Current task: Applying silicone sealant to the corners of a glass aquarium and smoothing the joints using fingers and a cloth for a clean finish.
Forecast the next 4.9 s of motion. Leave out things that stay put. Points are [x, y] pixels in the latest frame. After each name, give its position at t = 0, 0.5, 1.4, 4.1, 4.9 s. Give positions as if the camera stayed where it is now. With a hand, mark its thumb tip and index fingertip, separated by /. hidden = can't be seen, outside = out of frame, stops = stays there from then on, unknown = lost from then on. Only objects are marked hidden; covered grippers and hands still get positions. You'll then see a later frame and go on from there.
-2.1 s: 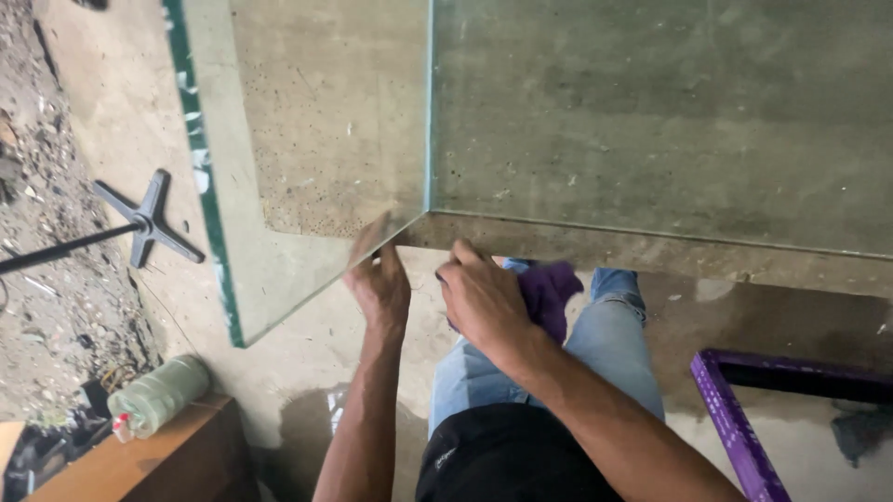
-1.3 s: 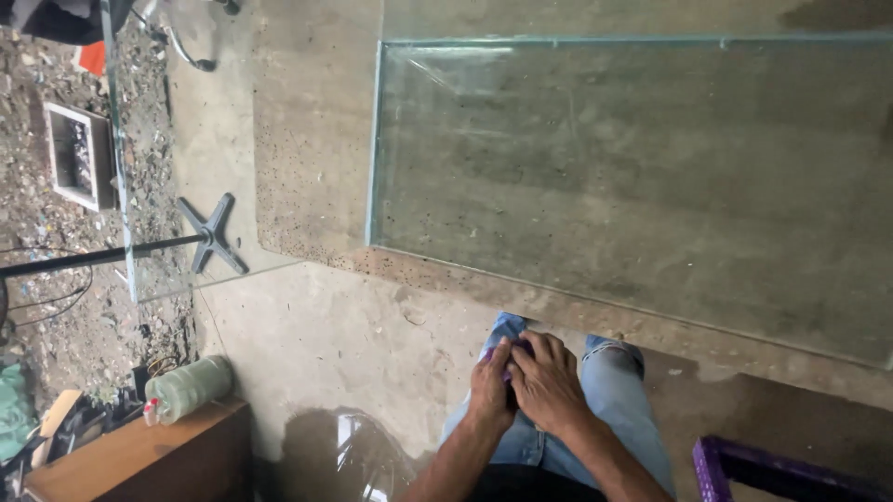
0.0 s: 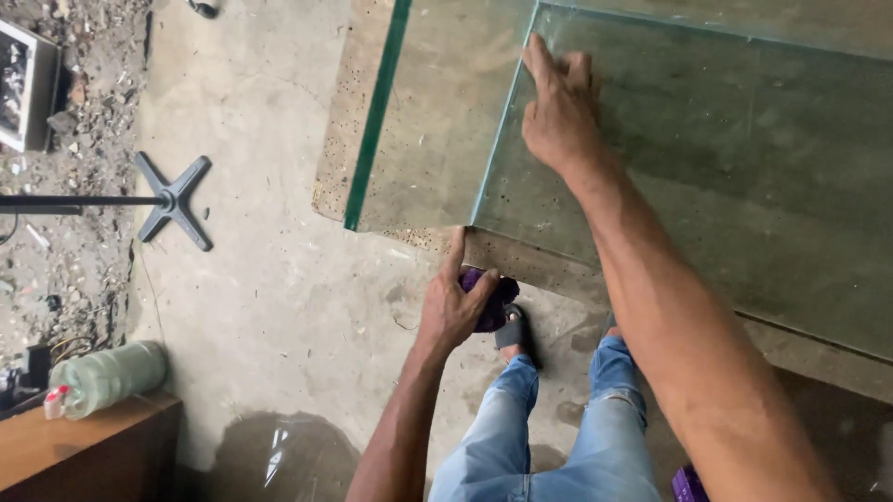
purple cloth: [488, 298] [485, 300] [474, 330] [648, 392] [534, 399]
left hand: [492, 272]/[460, 225] [495, 279]/[467, 230] [482, 313]/[456, 268] [561, 385]/[572, 366] [508, 357]/[530, 360]
right hand: [537, 105]/[536, 32] [514, 197]/[506, 141] [519, 247]/[507, 193] [705, 456]/[700, 426] [544, 457]/[551, 400]

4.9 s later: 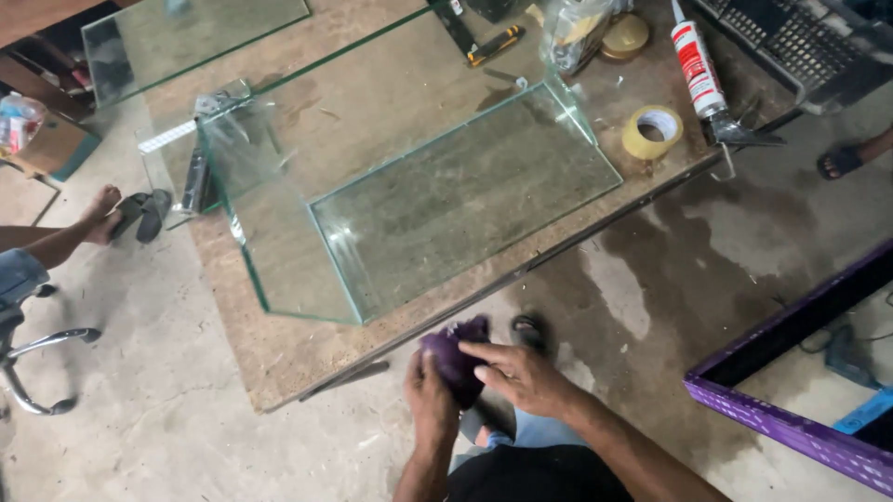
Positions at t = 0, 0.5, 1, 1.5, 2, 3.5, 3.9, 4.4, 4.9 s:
purple cloth: [456, 357] [360, 350] [280, 344] [287, 342] [289, 348] [300, 337] stops
right hand: [479, 372]/[461, 347] [562, 149]/[562, 138] [549, 120]/[555, 86] [529, 119]/[544, 91] [473, 145]/[487, 120] [353, 209]/[363, 185] [340, 220]/[333, 204] [333, 225]/[321, 211] [343, 215]/[328, 201]

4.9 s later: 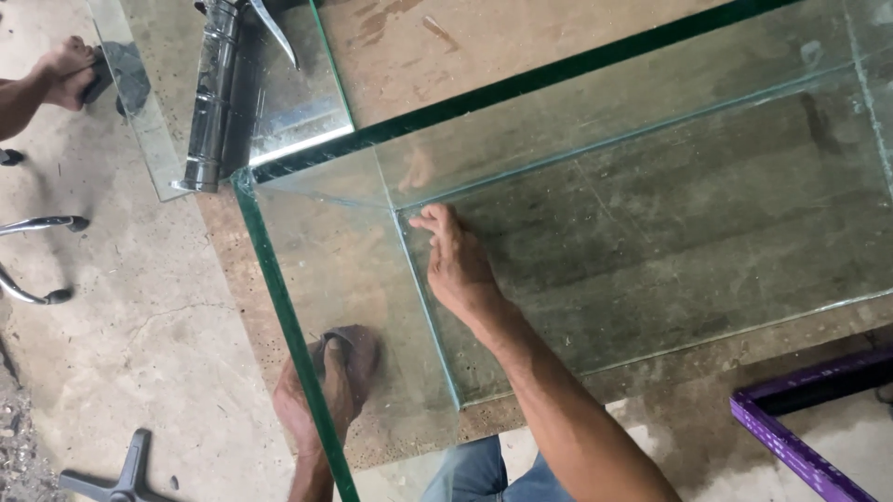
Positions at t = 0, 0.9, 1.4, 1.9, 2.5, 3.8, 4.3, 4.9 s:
purple cloth: [350, 363] [347, 364] [283, 364] [302, 375] [312, 352] stops
left hand: [333, 342]/[333, 346] [318, 354]/[318, 358] [258, 380]/[263, 375] [291, 404]/[275, 400] [251, 449]/[254, 431] unknown
right hand: [441, 242]/[422, 218] [478, 295]/[454, 268] [779, 355]/[818, 324] [857, 341]/outside [809, 381]/[842, 343] outside outside outside

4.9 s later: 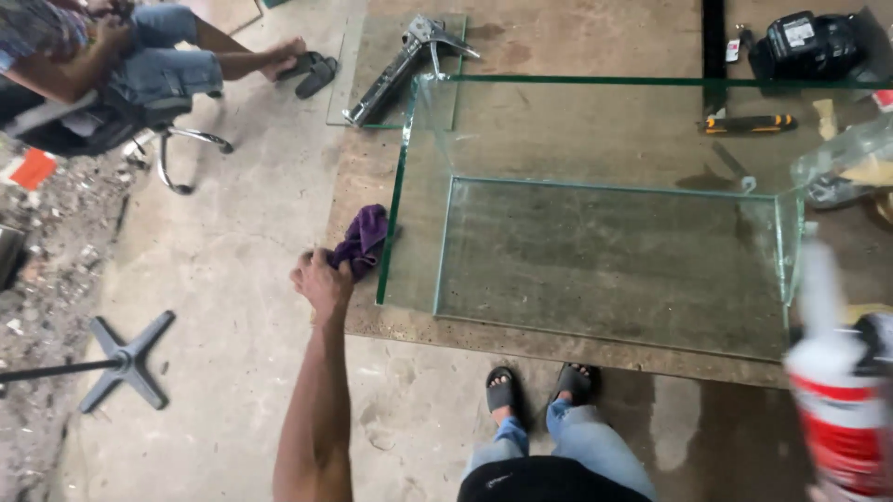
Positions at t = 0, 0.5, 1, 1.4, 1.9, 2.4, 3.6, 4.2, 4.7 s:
purple cloth: [360, 243] [372, 421] [487, 466] [539, 494] [317, 336] [383, 288] stops
caulking gun with red and white sealant tube: [844, 432] [617, 471] outside outside [734, 463] [716, 366] [602, 269] [549, 230] [541, 221]
left hand: [346, 263]/[331, 258] [350, 450]/[355, 412] outside/[466, 470] [534, 494]/[530, 484] [338, 333]/[312, 333] [348, 292]/[355, 288] [576, 241]/[582, 252] [536, 204]/[535, 219] [528, 198]/[532, 212]
right hand: [861, 424]/[826, 441] [659, 499]/[647, 445] outside/[680, 491] outside outside/[760, 444] [743, 420]/[725, 358] [719, 325]/[668, 286] [645, 274]/[616, 254] [639, 259]/[605, 247]

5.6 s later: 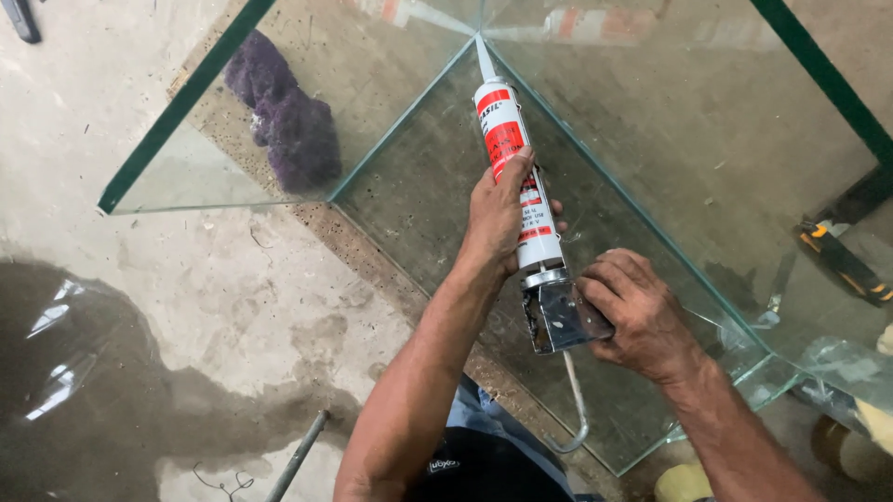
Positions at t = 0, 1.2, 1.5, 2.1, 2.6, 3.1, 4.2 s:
caulking gun with red and white sealant tube: [526, 199] [524, 201] [524, 202] [531, 211] [543, 223] [558, 240] [587, 271]
left hand: [531, 148]/[530, 171] [531, 151]/[530, 173] [531, 151]/[529, 174] [539, 160]/[538, 181] [552, 175]/[549, 196] [568, 194]/[563, 215] [598, 228]/[590, 243]
right hand: [596, 329]/[576, 286] [596, 315]/[575, 291] [600, 323]/[577, 294] [604, 322]/[583, 302] [618, 339]/[594, 315] [631, 356]/[607, 336] [653, 380]/[638, 368]

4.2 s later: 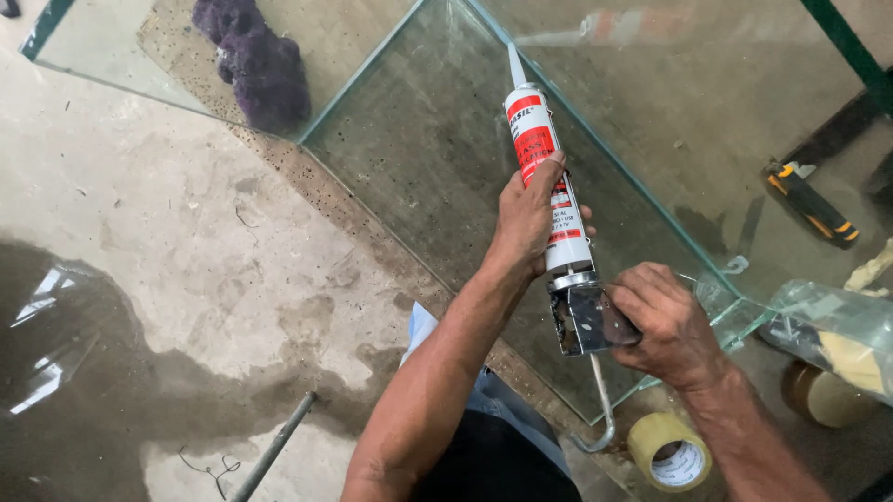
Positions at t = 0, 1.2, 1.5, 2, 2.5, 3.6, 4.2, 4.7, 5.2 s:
caulking gun with red and white sealant tube: [555, 204] [597, 246] [611, 261] [630, 284] [653, 307] [694, 353] [721, 383] [736, 401] [752, 422]
left hand: [563, 154]/[559, 176] [607, 202]/[597, 222] [621, 215]/[610, 234] [643, 238]/[628, 258] [665, 264]/[648, 280] [714, 315]/[697, 332] [744, 349]/[721, 362] [760, 372]/[738, 378] [776, 392]/[753, 401]
right hand: [621, 312]/[605, 300] [661, 363]/[646, 342] [667, 361]/[663, 360] [688, 382]/[687, 388] [703, 403]/[706, 410] [744, 455]/[747, 455] [767, 487]/[775, 488] outside outside

